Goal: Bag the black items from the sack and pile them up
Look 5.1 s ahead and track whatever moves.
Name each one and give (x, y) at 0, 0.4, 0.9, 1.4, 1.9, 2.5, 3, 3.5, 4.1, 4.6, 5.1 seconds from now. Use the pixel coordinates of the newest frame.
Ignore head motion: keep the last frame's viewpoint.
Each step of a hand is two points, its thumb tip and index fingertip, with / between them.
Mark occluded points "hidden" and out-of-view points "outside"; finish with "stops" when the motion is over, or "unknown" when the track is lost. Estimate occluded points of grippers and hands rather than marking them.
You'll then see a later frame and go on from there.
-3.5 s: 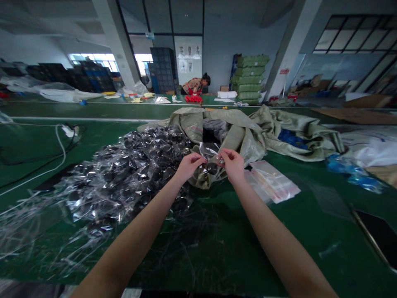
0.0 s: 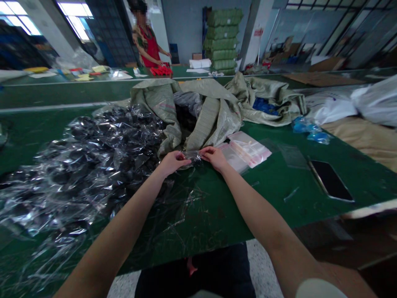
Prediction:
black item in clear bag: (194, 159) (194, 159) (194, 160) (194, 160) (191, 161) (189, 156) (190, 151) hidden hidden hidden hidden
black oval item: hidden hidden hidden hidden hidden hidden hidden hidden hidden (184, 142) (176, 143)
clear plastic bag: hidden hidden hidden hidden hidden hidden hidden hidden hidden (223, 156) (196, 135)
left hand: (192, 161)/(185, 161) (190, 162)/(188, 161) (190, 160)/(186, 160) (188, 160)/(186, 159) (188, 155)/(184, 160) (186, 152)/(183, 155) (187, 152)/(181, 153) (146, 122)/(144, 120) (195, 126)/(194, 126) (185, 143)/(183, 138) (179, 131)/(182, 131)
right hand: (200, 153)/(202, 152) (200, 153)/(202, 152) (198, 149)/(204, 160) (201, 160)/(203, 161) (198, 162)/(199, 158) (196, 157)/(199, 154) (196, 154)/(199, 151) (211, 151)/(213, 150) (221, 154)/(219, 155) (222, 146)/(223, 149) (200, 123)/(201, 129)

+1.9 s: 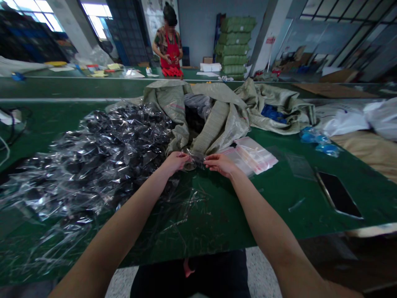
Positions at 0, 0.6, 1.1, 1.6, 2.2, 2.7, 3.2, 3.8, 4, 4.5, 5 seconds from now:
black item in clear bag: (197, 162) (196, 157) (198, 153) hidden hidden hidden hidden hidden hidden hidden hidden
clear plastic bag: hidden hidden hidden hidden hidden (229, 160) (205, 137) (192, 132) (194, 140) (195, 138) (192, 129)
left hand: (194, 156)/(190, 160) (193, 153)/(190, 156) (195, 153)/(189, 153) (157, 121)/(155, 119) (203, 128)/(201, 128) (192, 144)/(191, 139) (188, 131)/(191, 132) (187, 128)/(188, 129) (193, 131)/(196, 132) (191, 131)/(196, 132) (186, 127)/(187, 129)
right hand: (204, 163)/(206, 160) (202, 159)/(206, 156) (204, 156)/(206, 153) (217, 154)/(219, 153) (227, 158)/(225, 159) (229, 150)/(229, 153) (210, 126)/(210, 131) (194, 121)/(199, 128) (192, 124)/(192, 130) (195, 124)/(195, 126) (191, 129)/(195, 122)

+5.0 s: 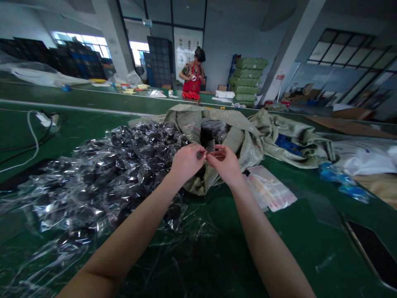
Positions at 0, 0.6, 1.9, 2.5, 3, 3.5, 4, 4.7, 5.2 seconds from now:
black oval item: (200, 168) (200, 168) (208, 148) (207, 152) (207, 150) (208, 150) (213, 152) (210, 157) (204, 182)
clear plastic bag: (210, 155) (210, 147) (202, 156) (204, 154) (206, 152) (206, 152) (213, 151) (211, 148) (205, 172)
left hand: (204, 153)/(205, 154) (200, 145)/(199, 147) (196, 150)/(195, 150) (197, 149)/(195, 150) (200, 150)/(199, 150) (201, 151)/(200, 152) (206, 148)/(206, 150) (201, 140)/(202, 145) (199, 163)/(201, 167)
right hand: (209, 155)/(214, 148) (215, 156)/(221, 145) (211, 153)/(215, 145) (206, 159)/(208, 150) (208, 156)/(210, 146) (212, 157)/(212, 142) (221, 144)/(219, 146) (219, 136)/(220, 139) (208, 156)/(209, 156)

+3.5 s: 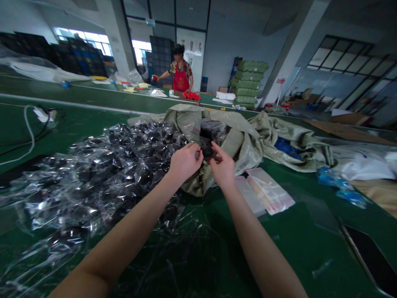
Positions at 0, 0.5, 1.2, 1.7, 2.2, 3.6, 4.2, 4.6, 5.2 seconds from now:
black oval item: (207, 151) (212, 152) (209, 157) (202, 180) (199, 182) (199, 167) (208, 171) (199, 167) (202, 162)
clear plastic bag: (205, 153) (212, 152) (210, 149) (204, 174) (198, 178) (198, 159) (209, 155) (202, 153) (204, 151)
left hand: (200, 152)/(199, 153) (205, 148)/(205, 151) (201, 141)/(201, 146) (198, 164)/(200, 168) (196, 176)/(191, 174) (185, 142)/(184, 147) (199, 148)/(197, 149) (197, 143)/(192, 146) (194, 144)/(190, 146)
right hand: (211, 158)/(211, 143) (220, 145)/(218, 147) (218, 137)/(219, 140) (207, 157)/(208, 157) (199, 169)/(201, 169) (210, 157)/(210, 161) (221, 151)/(222, 155) (219, 151)/(219, 153) (221, 149)/(221, 150)

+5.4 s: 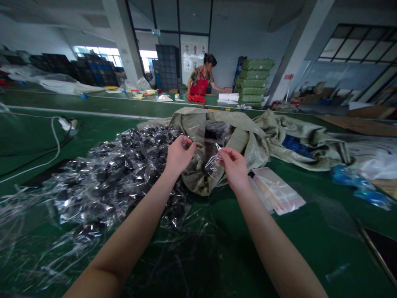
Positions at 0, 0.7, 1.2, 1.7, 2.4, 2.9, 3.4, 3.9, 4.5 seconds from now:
black oval item: (210, 167) (209, 175) (208, 175) (207, 174) (207, 176) (222, 165) (212, 168) stops
clear plastic bag: (208, 156) (208, 169) (207, 169) (206, 168) (205, 165) (219, 156) (214, 160) (212, 168) (211, 170)
left hand: (197, 145)/(195, 146) (206, 156)/(210, 156) (201, 152)/(203, 152) (209, 155)/(211, 156) (193, 142)/(194, 145) (170, 132)/(164, 137) (209, 152)/(209, 157) (207, 161)/(206, 162) (203, 161)/(203, 161)
right hand: (220, 151)/(219, 151) (212, 160)/(206, 158) (211, 161)/(205, 160) (212, 161)/(205, 160) (214, 158)/(209, 157) (233, 146)/(231, 144) (226, 151)/(226, 151) (219, 164)/(222, 163) (222, 165)/(220, 164)

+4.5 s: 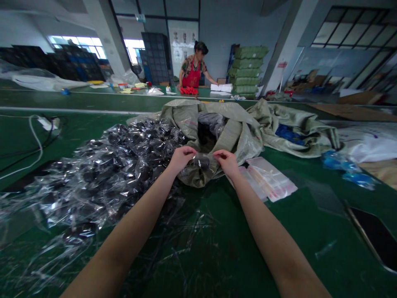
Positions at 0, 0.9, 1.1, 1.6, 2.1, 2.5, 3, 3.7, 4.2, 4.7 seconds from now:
black oval item: (204, 163) (205, 163) (206, 163) (205, 157) (204, 152) (169, 125) hidden hidden hidden hidden
clear plastic bag: (204, 162) (205, 161) (206, 161) (205, 154) (203, 151) (169, 125) hidden hidden hidden hidden
clear plastic bag: hidden hidden hidden hidden hidden hidden (241, 180) (242, 183) (243, 178) (202, 160)
left hand: (196, 154)/(196, 154) (199, 163)/(197, 164) (199, 163)/(199, 161) (198, 153)/(196, 155) (201, 151)/(197, 152) (169, 128)/(167, 128) (205, 139)/(201, 138) unknown
right hand: (216, 157)/(213, 156) (217, 158)/(213, 157) (217, 158)/(213, 158) (219, 147)/(216, 144) (210, 152)/(212, 154) (217, 149)/(216, 153) (236, 188)/(240, 187) (244, 180)/(245, 184) (251, 164)/(251, 167) (209, 155)/(212, 155)

